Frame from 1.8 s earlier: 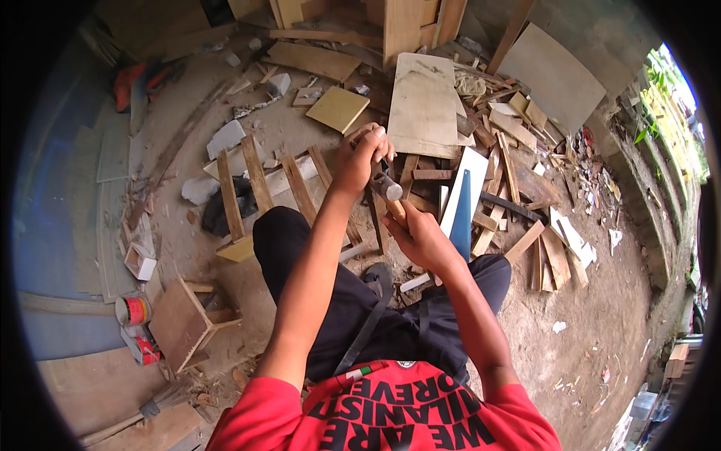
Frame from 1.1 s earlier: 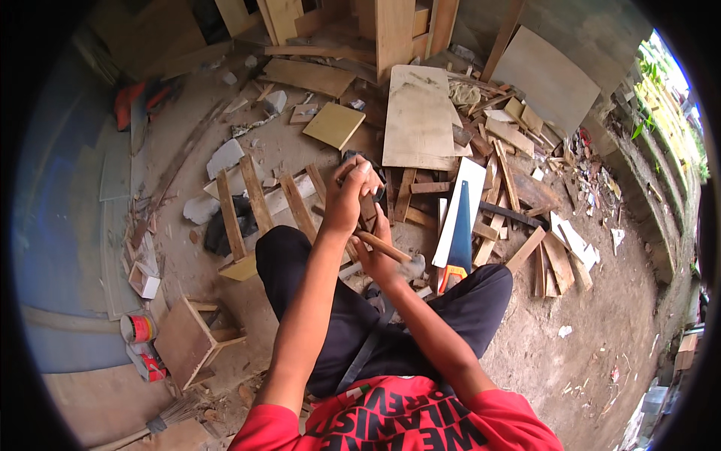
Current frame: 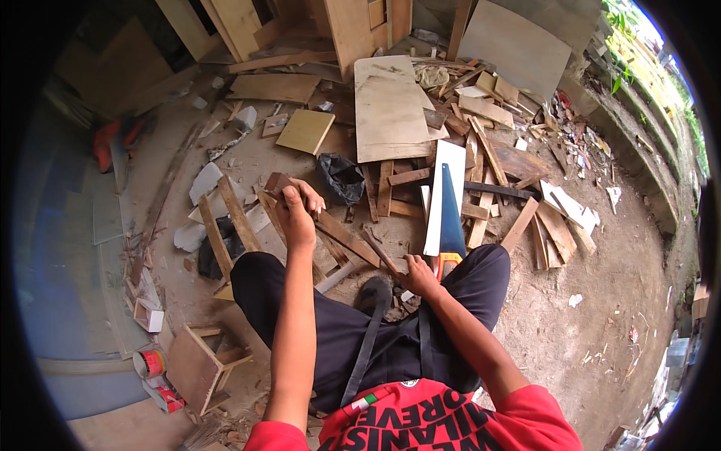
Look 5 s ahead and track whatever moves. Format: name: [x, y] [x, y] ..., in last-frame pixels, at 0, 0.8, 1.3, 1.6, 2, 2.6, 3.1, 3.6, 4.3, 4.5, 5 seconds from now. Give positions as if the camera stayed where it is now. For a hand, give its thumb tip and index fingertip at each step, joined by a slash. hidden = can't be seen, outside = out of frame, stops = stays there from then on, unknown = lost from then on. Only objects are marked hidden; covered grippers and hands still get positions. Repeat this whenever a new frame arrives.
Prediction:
claw hammer with wooden handle: [384, 256] [389, 246] [412, 271] [413, 223] [417, 177] [429, 169] [434, 197] [441, 181] [442, 202] [442, 239] [439, 257]
long dark wooden batten: [328, 223] [319, 226] [334, 208] [339, 208] [355, 209] [360, 209] [357, 207] [338, 212] [339, 212] [346, 194] [350, 192]
left hand: [285, 190]/[306, 193] [282, 205]/[294, 185] [296, 165]/[319, 163] [308, 149]/[321, 156] [339, 143]/[352, 140] [345, 142]/[360, 131] [336, 153]/[364, 138] [310, 162]/[332, 177] [295, 166]/[339, 174] [351, 194]/[356, 191] [369, 187]/[358, 184]
right hand: [399, 275]/[407, 257] [391, 263]/[387, 256] [414, 265]/[415, 260] [437, 238]/[448, 233] [460, 226]/[467, 208] [473, 217]/[476, 196] [475, 227]/[483, 225] [460, 219]/[459, 231] [447, 243]/[451, 248] [439, 269]/[442, 274] [439, 294]/[438, 293]

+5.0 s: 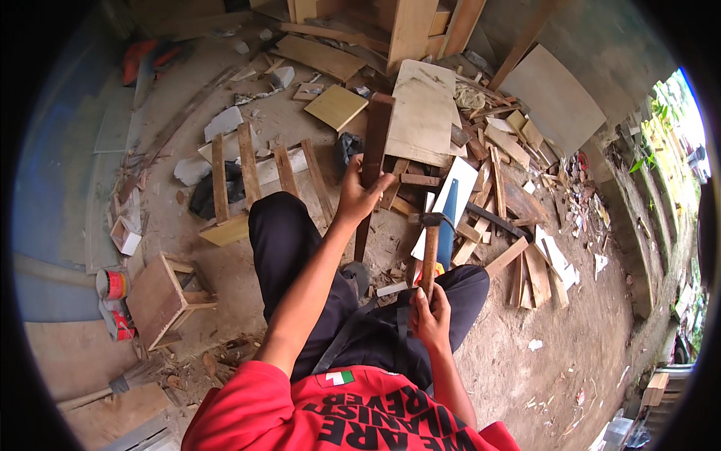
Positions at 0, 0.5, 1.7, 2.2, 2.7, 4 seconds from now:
claw hammer with wooden handle: [430, 257] [423, 276] [377, 234] [369, 235] [415, 225] [394, 221]
long dark wooden batten: [371, 171] [349, 182] [298, 236] [300, 238] [312, 217] [366, 197]
left hand: [390, 173]/[379, 168] [399, 179]/[385, 155] [335, 234]/[322, 224] [332, 235]/[321, 225] [336, 212]/[328, 202] [371, 187]/[369, 174]
right hand: [421, 290]/[419, 290] [413, 299]/[413, 303] [373, 255]/[375, 262] [364, 253]/[364, 262] [396, 242]/[398, 251] [373, 241]/[389, 239]

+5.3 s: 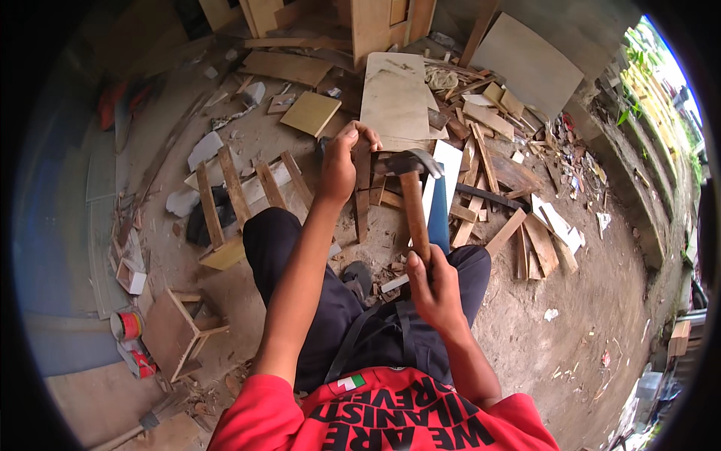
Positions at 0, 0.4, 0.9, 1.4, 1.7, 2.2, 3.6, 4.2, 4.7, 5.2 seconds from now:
claw hammer with wooden handle: [416, 214] [423, 214] [420, 223] [394, 229] [397, 226] [416, 221] [418, 239] [415, 247] stops
long dark wooden batten: [362, 180] [351, 177] [352, 183] [348, 179] [351, 181] [341, 176] [354, 180] [333, 177] [338, 197] [325, 200]
left hand: [351, 134]/[369, 143] [341, 128]/[359, 142] [343, 128]/[363, 140] [326, 124]/[349, 134] [331, 126]/[355, 137] [311, 124]/[338, 133] [347, 133]/[351, 130] [320, 137]/[304, 119] [359, 196]/[358, 196] [366, 193]/[343, 183]
right hand: [410, 256]/[414, 258] [415, 256]/[411, 266] [414, 257]/[400, 266] [400, 258]/[389, 271] [397, 258]/[385, 271] [407, 255]/[398, 266] [408, 262]/[406, 272] stops

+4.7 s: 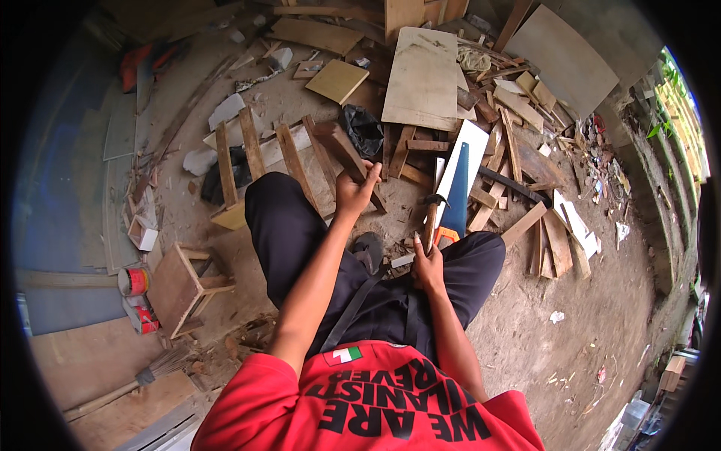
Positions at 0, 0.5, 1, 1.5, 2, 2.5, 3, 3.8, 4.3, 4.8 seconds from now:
claw hammer with wooden handle: [430, 227] [428, 225] [428, 218] [385, 200] [387, 198] [394, 195] [375, 203] [397, 192] [392, 189] [391, 188]
long dark wooden batten: [355, 165] [341, 167] [314, 216] [310, 219] [314, 222] [323, 220] stops
left hand: [377, 166]/[375, 166] [384, 163]/[362, 151] [345, 210]/[333, 195] [349, 211]/[334, 203] [352, 212]/[336, 207] stops
right hand: [416, 238]/[416, 250] [415, 238]/[418, 249] [413, 236]/[411, 247] [380, 216]/[381, 228] [376, 217]/[376, 227] [383, 213]/[381, 223] [376, 216]/[376, 227] [388, 209]/[388, 220] [378, 214]/[381, 225] [378, 216]/[378, 222]

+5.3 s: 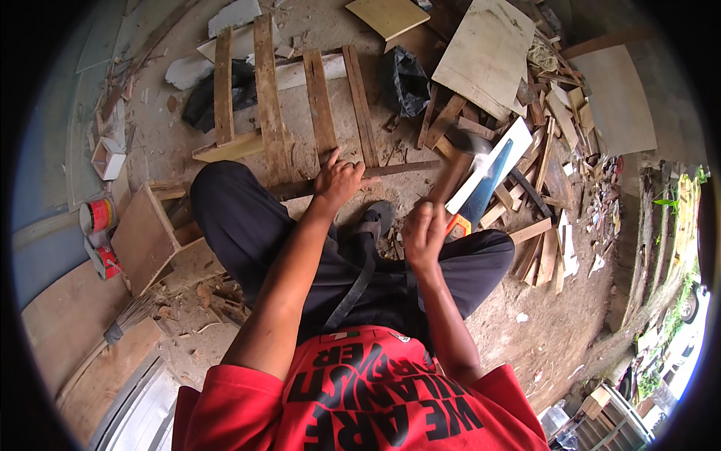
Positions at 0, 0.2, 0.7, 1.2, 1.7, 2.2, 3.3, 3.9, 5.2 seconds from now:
claw hammer with wooden handle: [448, 182] [412, 193] [442, 200] [472, 180] [500, 168] [682, 126] [397, 194] [384, 205] [411, 196]
long dark wooden batten: [338, 179] [335, 180] [337, 176] [318, 174] [296, 171] [207, 179] [284, 136] [316, 121] [344, 116]
left hand: [377, 181]/[355, 169] [375, 178]/[356, 165] [378, 171]/[359, 149] [292, 170]/[292, 179] [269, 163]/[273, 174] [164, 142]/[185, 137] [268, 97]/[269, 108] [315, 92]/[298, 92] [351, 210]/[356, 179]
right hand: [421, 206]/[414, 207] [405, 212]/[401, 224] [422, 212]/[419, 224] [459, 183]/[448, 196] [495, 169]/[475, 175] [661, 106]/[608, 90] [390, 210]/[380, 235] [375, 223]/[366, 249] [404, 210]/[393, 231]

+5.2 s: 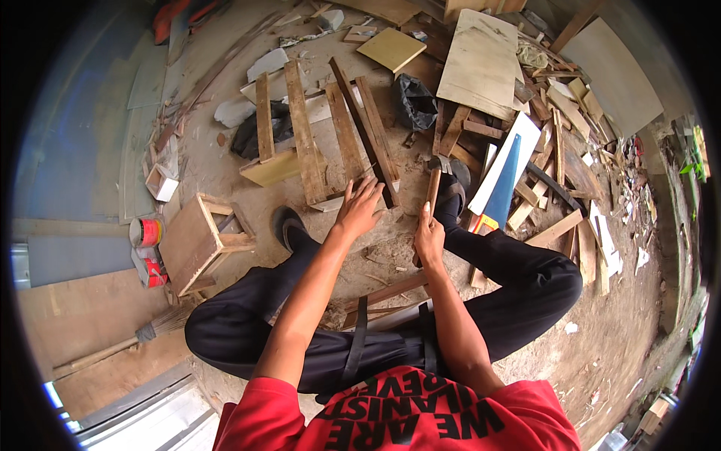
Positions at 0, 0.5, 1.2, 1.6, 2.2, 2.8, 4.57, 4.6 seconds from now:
claw hammer with wooden handle: [431, 194] [412, 189] [427, 202] [442, 193] [490, 189] [363, 210] [344, 202] [343, 199]
long dark wooden batten: [366, 131] [366, 131] [374, 147] [389, 151] [294, 174] [301, 198] [309, 203] [309, 203]
left hand: [381, 214]/[382, 185] [365, 192]/[353, 178] [351, 166]/[343, 143] [384, 160]/[399, 150] [315, 169]/[302, 157] [302, 195]/[307, 208] [303, 196]/[317, 216] [303, 195]/[318, 215]
right hand: [426, 205]/[420, 230] [392, 204]/[402, 209] [405, 219]/[408, 220] [425, 224]/[433, 213] [471, 195]/[469, 206] [366, 223]/[362, 238] [352, 215]/[351, 227] [352, 215]/[351, 226]

